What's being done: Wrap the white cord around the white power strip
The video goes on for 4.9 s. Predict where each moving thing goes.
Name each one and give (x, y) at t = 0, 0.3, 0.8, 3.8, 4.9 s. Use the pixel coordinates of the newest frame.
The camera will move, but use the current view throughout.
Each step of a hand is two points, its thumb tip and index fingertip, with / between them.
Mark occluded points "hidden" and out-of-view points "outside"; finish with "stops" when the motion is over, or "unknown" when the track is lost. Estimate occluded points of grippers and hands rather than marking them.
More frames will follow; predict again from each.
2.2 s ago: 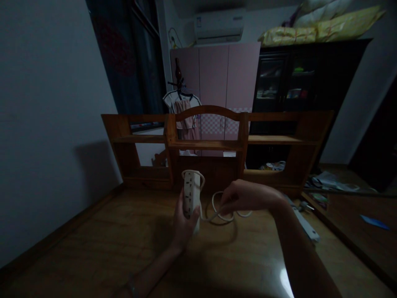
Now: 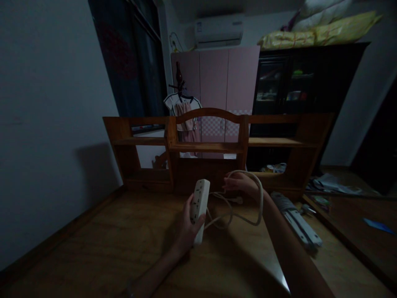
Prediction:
white power strip with cord: (200, 209) (198, 211) (197, 211) (193, 212) (210, 212)
left hand: (203, 213)/(194, 195) (200, 210)/(196, 197) (198, 208)/(194, 198) (194, 204)/(199, 209) (214, 233)/(204, 201)
right hand: (224, 178)/(225, 177) (233, 194)/(241, 200) (240, 160)/(227, 163) unknown

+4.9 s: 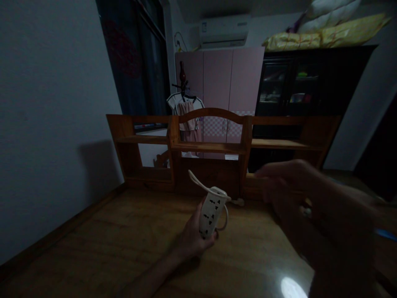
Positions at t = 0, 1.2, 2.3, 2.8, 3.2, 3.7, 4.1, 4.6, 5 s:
white power strip with cord: (211, 213) (209, 211) (213, 213) (202, 209) (207, 220) (210, 225) stops
left hand: (214, 234)/(205, 201) (211, 230)/(201, 198) (211, 232)/(205, 197) (208, 221)/(194, 196) (213, 227)/(207, 203) (218, 233)/(212, 208) (211, 218)/(213, 208) (205, 212)/(210, 213) (207, 212)/(210, 208)
right hand: (252, 198)/(241, 182) (238, 190)/(238, 190) (242, 181)/(228, 164) (256, 180)/(246, 176) unknown

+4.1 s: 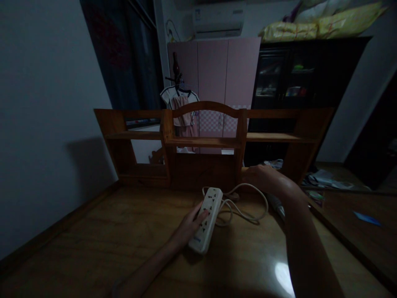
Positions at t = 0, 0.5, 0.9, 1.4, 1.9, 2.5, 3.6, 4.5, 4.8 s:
white power strip with cord: (206, 219) (206, 220) (206, 220) (207, 219) (205, 217) (189, 202) (216, 229) (211, 206) (208, 204)
left hand: (207, 212)/(209, 202) (200, 206)/(206, 207) (202, 206)/(206, 202) (213, 225)/(205, 200) (209, 217)/(209, 209) (197, 213)/(181, 195) (208, 250)/(202, 211) (208, 226)/(201, 193) (206, 221)/(200, 193)
right hand: (245, 179)/(247, 180) (245, 179)/(248, 181) (247, 178)/(250, 180) (246, 179)/(249, 181) (232, 186)/(230, 180) (215, 199)/(209, 198) (231, 198)/(224, 189) (221, 178)/(217, 181) (230, 183)/(231, 187)

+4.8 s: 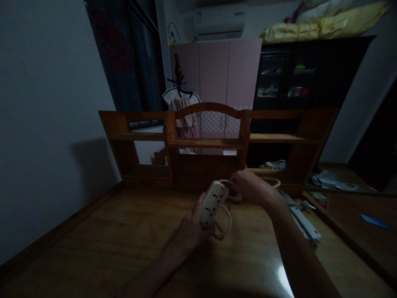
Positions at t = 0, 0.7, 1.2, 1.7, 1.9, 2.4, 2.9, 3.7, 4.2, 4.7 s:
white power strip with cord: (212, 206) (211, 205) (198, 206) (192, 204) (194, 205) (194, 210) (190, 209) (217, 223) (228, 238) (229, 239)
left hand: (211, 223)/(204, 194) (211, 220)/(199, 192) (206, 209)/(199, 199) (197, 204)/(194, 199) (197, 204)/(197, 202) (193, 201)/(206, 204) (189, 197)/(205, 206) (211, 253)/(208, 205) (214, 262)/(226, 218) (216, 254)/(231, 226)
right hand: (234, 184)/(235, 188) (223, 174)/(231, 176) (202, 188)/(208, 190) (208, 187)/(211, 194) (209, 189)/(215, 195) (208, 186)/(214, 191) (206, 185)/(208, 189) (241, 219)/(232, 215) (239, 216)/(229, 217) (226, 197)/(224, 198)

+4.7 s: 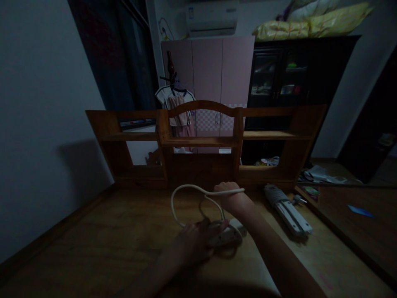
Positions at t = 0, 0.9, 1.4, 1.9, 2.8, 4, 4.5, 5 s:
white power strip with cord: (223, 236) (197, 233) (201, 238) (198, 221) (175, 204) (170, 200) (179, 219) (193, 233)
right hand: (220, 195)/(218, 196) (199, 198)/(200, 198) (201, 196)/(203, 201) (184, 209)/(173, 191) (203, 172)/(204, 181) (254, 139)/(246, 144) (252, 140)/(243, 146) (238, 143)/(230, 152)

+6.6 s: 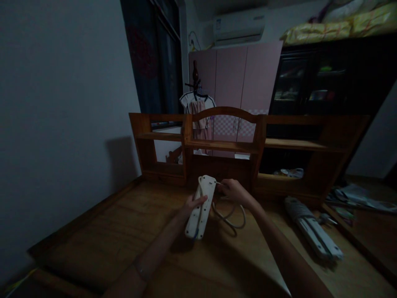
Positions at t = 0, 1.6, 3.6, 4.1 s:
white power strip with cord: (200, 207) (212, 206) (198, 210) (199, 211)
left hand: (207, 196)/(210, 195) (217, 209)/(216, 197) unknown
right hand: (220, 186)/(220, 192) (221, 203)/(215, 208) (226, 205)/(221, 203) (221, 196)/(218, 201)

